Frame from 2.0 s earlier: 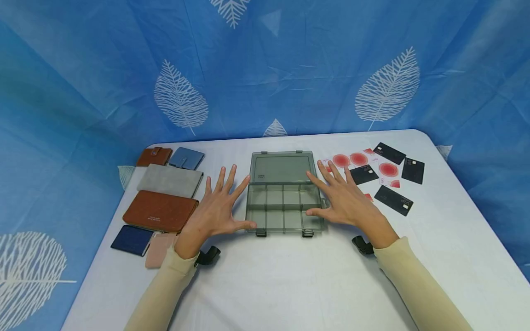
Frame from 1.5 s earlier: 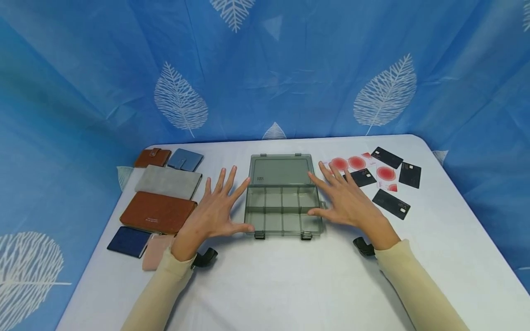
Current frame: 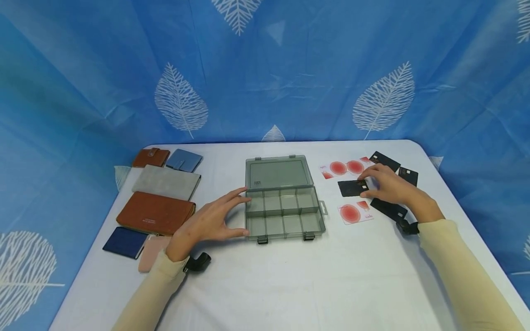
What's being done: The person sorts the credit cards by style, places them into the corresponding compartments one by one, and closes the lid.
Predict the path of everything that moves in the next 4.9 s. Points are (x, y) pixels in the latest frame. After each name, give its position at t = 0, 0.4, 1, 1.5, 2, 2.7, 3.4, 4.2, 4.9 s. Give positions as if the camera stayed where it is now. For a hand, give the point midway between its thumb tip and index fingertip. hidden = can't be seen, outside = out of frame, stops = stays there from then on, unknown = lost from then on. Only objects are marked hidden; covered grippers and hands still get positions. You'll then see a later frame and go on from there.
black credit card: (353, 188) (355, 188) (335, 179) (297, 189) (278, 201) (265, 202) stops
right hand: (363, 189) (365, 185) (350, 175) (310, 185) (287, 197) (277, 199) (276, 201) (349, 161) (392, 159)

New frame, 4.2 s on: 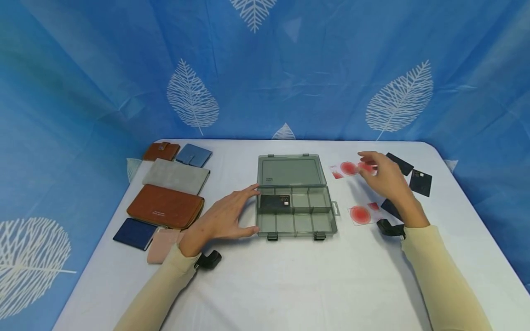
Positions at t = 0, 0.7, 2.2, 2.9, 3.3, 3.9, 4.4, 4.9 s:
black credit card: (399, 164) (397, 163) (397, 161) (345, 164) (316, 173) (288, 195) (276, 200) (273, 200)
right hand: (362, 162) (405, 160) (411, 156) (355, 159) (325, 169) (293, 190) (284, 197) (282, 202)

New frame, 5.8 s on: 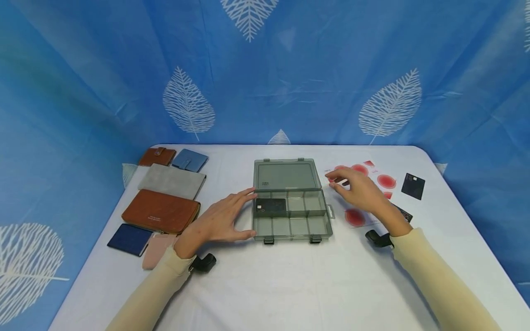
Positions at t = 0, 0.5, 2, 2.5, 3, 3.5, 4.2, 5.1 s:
black credit card: (413, 186) (413, 186) hidden (418, 183) (400, 177) (367, 176) (315, 184) (279, 204)
right hand: (331, 183) (374, 181) unknown

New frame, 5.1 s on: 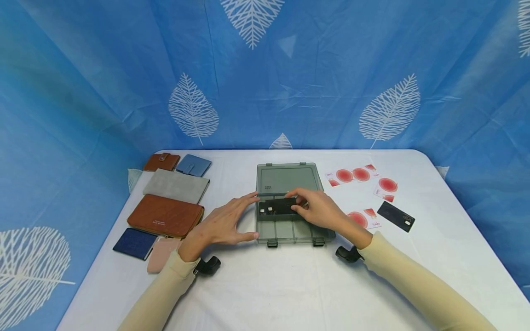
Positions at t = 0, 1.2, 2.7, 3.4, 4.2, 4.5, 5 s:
white and red credit card: (340, 177) (340, 177) (339, 176) (340, 179) (339, 178) (325, 182) (291, 211)
right hand: (290, 204) (286, 208) (345, 174) (347, 180) (350, 175) (334, 179) (301, 207)

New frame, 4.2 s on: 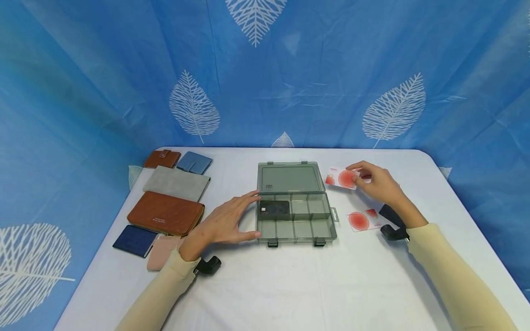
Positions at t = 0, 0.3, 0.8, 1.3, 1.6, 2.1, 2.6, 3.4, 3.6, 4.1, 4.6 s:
white and red credit card: (342, 178) (328, 182) (293, 211) (277, 227) (276, 228) (274, 228) stops
right hand: (353, 175) (337, 179) (303, 208) (289, 225) (287, 227) (287, 227) (291, 224) (343, 175) (352, 173) (367, 172) (370, 171)

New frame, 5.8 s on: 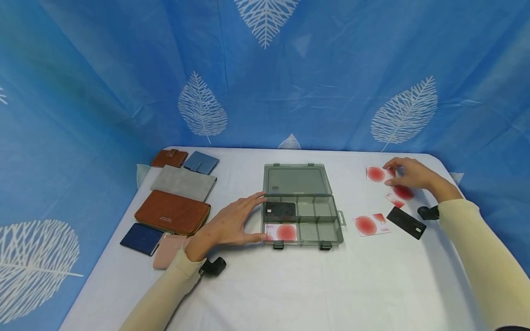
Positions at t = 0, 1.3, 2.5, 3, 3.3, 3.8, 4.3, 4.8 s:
white and red credit card: (380, 175) (342, 185) (288, 233) (282, 232) stops
right hand: (390, 176) (351, 183) (295, 230) (290, 231) (291, 233) (296, 229) (340, 210) (367, 216)

